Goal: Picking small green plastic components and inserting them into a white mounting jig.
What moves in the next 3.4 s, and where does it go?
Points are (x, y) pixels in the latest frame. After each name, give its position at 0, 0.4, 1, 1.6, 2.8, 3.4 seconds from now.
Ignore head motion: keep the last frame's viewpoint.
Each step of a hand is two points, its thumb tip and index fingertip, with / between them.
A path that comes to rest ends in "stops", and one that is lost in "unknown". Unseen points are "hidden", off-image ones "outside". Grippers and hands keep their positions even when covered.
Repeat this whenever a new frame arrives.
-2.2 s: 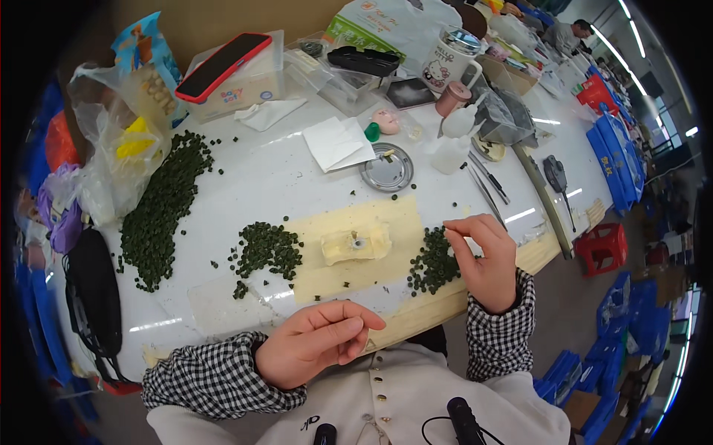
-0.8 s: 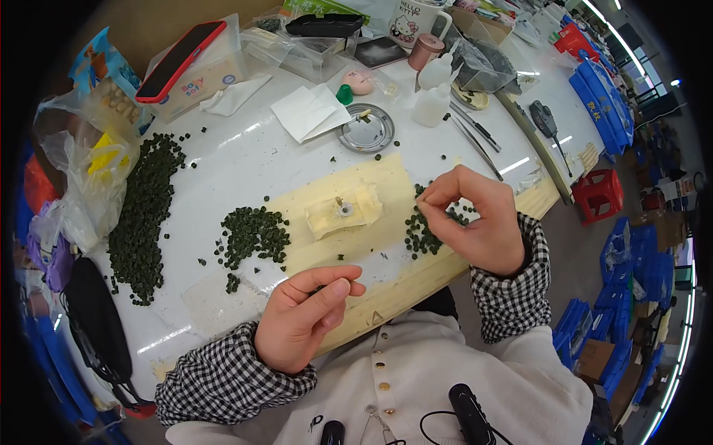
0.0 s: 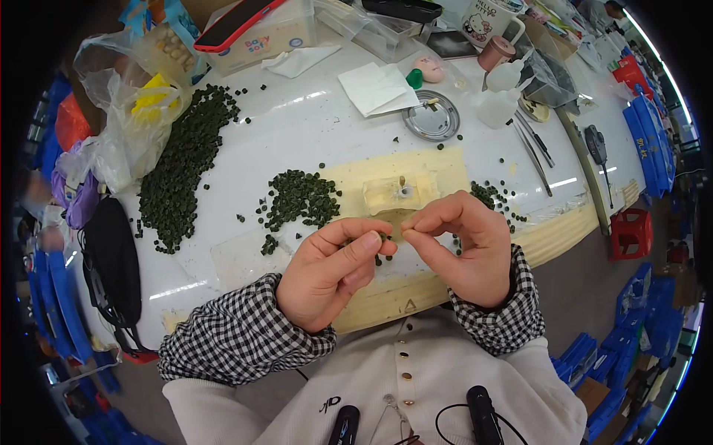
handful of green plastic components: (346, 243) (345, 240) (343, 245) (345, 252) (314, 248) hidden
left hand: (365, 237)/(385, 226) (365, 238)/(381, 224) (374, 248)/(378, 231) (377, 258)/(383, 244) (369, 241)/(371, 218) (371, 239)/(377, 219)
right hand: (415, 237)/(414, 224) (415, 247)/(402, 220) (406, 249)/(399, 227) (404, 256)/(395, 241) (402, 249)/(391, 222) (403, 248)/(390, 225)

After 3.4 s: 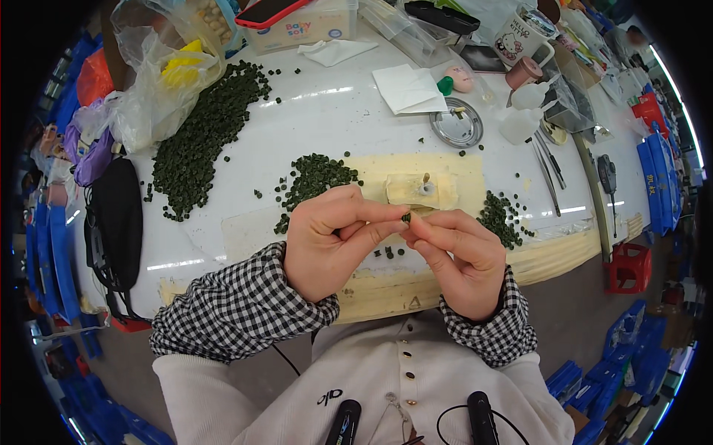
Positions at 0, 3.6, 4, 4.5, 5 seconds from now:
small green plastic component: (407, 218) (409, 224) (396, 205) stops
left hand: (389, 230)/(397, 211) (399, 237)/(404, 217) (386, 220)/(392, 201) (380, 216)/(387, 195) (382, 217)/(393, 198)

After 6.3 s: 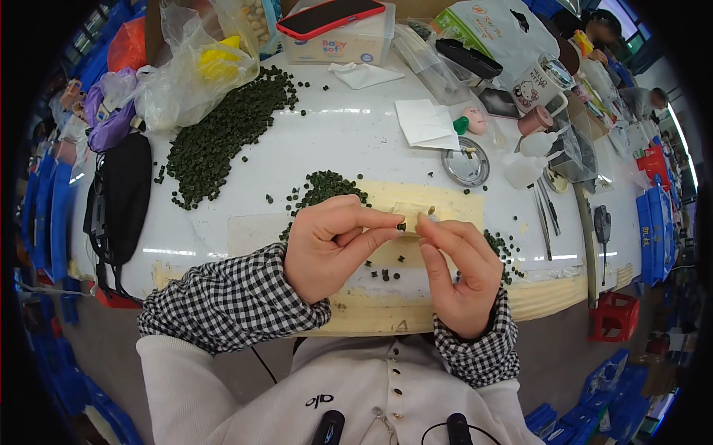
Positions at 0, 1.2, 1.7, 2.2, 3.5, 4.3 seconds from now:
thin wooden applicator stick: (431, 211) (426, 237) (438, 228) (437, 211) stops
small green plastic component: (401, 227) (405, 236) (403, 235) (400, 227) (398, 274) (398, 274)
left hand: (385, 238)/(397, 220) (388, 248)/(400, 230) (388, 247)/(398, 230) (387, 241)/(394, 222) (390, 271)/(399, 262) (377, 222)/(402, 232)
right hand: (425, 245)/(425, 217) (433, 231)/(439, 222) (451, 219)/(457, 216) (445, 236)/(448, 216) (469, 273)/(473, 266) (460, 280)/(465, 273)

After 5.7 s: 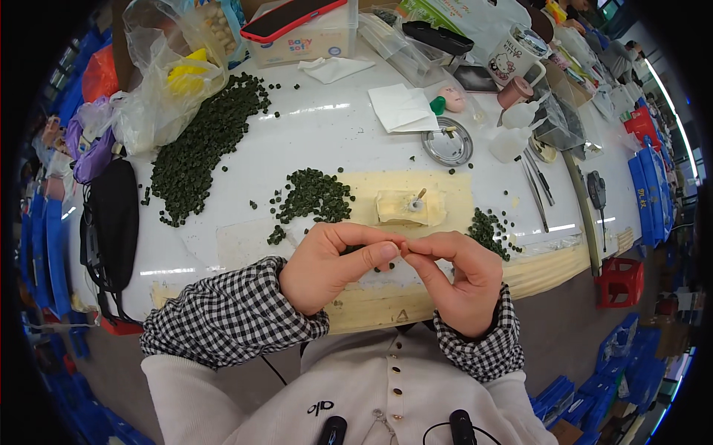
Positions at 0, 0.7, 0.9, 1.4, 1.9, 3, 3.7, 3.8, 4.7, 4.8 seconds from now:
small green plastic component: hidden (401, 245) (399, 247) (400, 245) (397, 241) (398, 234) (390, 230) stops
handful of green plastic components: (350, 249) (349, 248) (346, 246) (343, 245) (334, 245) hidden hidden hidden hidden hidden
left hand: (389, 251)/(402, 245) (390, 252)/(397, 248) (389, 252)/(399, 249) (389, 253)/(396, 246) (383, 251)/(389, 236) (356, 261)/(384, 225) (358, 246)/(380, 220) (366, 240)/(384, 220) stops
right hand: (411, 260)/(415, 246) (412, 250)/(416, 239) (411, 250)/(416, 241) (415, 254)/(417, 241) (405, 254)/(406, 236) (403, 249)/(407, 232) (396, 250)/(392, 230) stops

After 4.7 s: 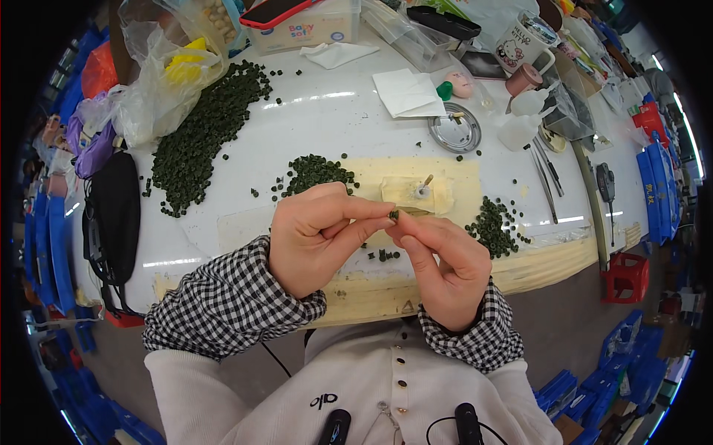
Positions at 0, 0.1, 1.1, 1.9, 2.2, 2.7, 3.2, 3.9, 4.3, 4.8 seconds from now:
thin wooden applicator stick: (428, 180) (428, 180) (428, 180) (418, 223) (415, 221) (430, 181) (433, 188) stops
right hand: (406, 240)/(401, 218) (403, 242)/(399, 220) (439, 183)/(444, 169) (429, 214)/(432, 208) (425, 214)/(431, 210) (440, 185)/(447, 177) (421, 244)/(411, 214) (417, 244)/(402, 218) stops

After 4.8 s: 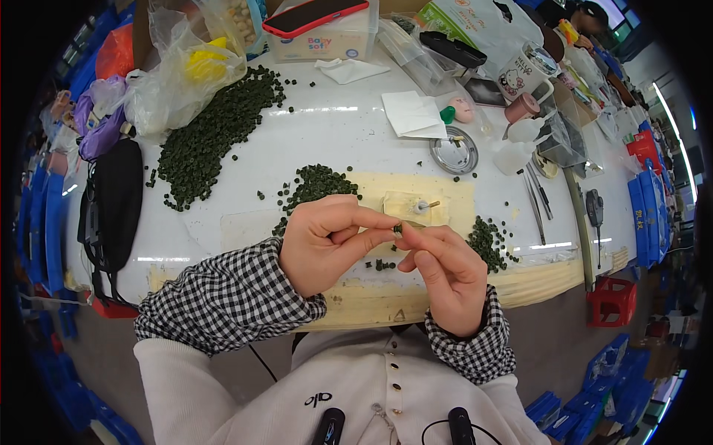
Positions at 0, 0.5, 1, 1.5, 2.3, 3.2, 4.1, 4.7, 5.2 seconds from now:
small green plastic component: (398, 229) (398, 233) (393, 261) (393, 265) hidden hidden hidden hidden hidden
small green plastic component: hidden hidden hidden (459, 243) hidden (427, 256) (415, 256) (411, 250) (403, 245)
handful of green plastic components: hidden hidden hidden (361, 248) (369, 277) (361, 245) (351, 236) stops
left hand: (381, 241)/(391, 224) (380, 240)/(394, 227) (385, 269)/(387, 255) (378, 229)/(393, 228) (391, 256)/(407, 264) (389, 248)/(407, 250) (382, 236)/(395, 237) (387, 251)/(400, 242) (389, 253)/(393, 237)
right hand: (419, 255)/(404, 227) (420, 261)/(402, 233) (469, 246)/(471, 237) (466, 253)/(471, 249) (455, 256)/(458, 248) (425, 267)/(428, 254) (417, 265)/(423, 255) (413, 259)/(420, 248) (410, 259)/(413, 241)

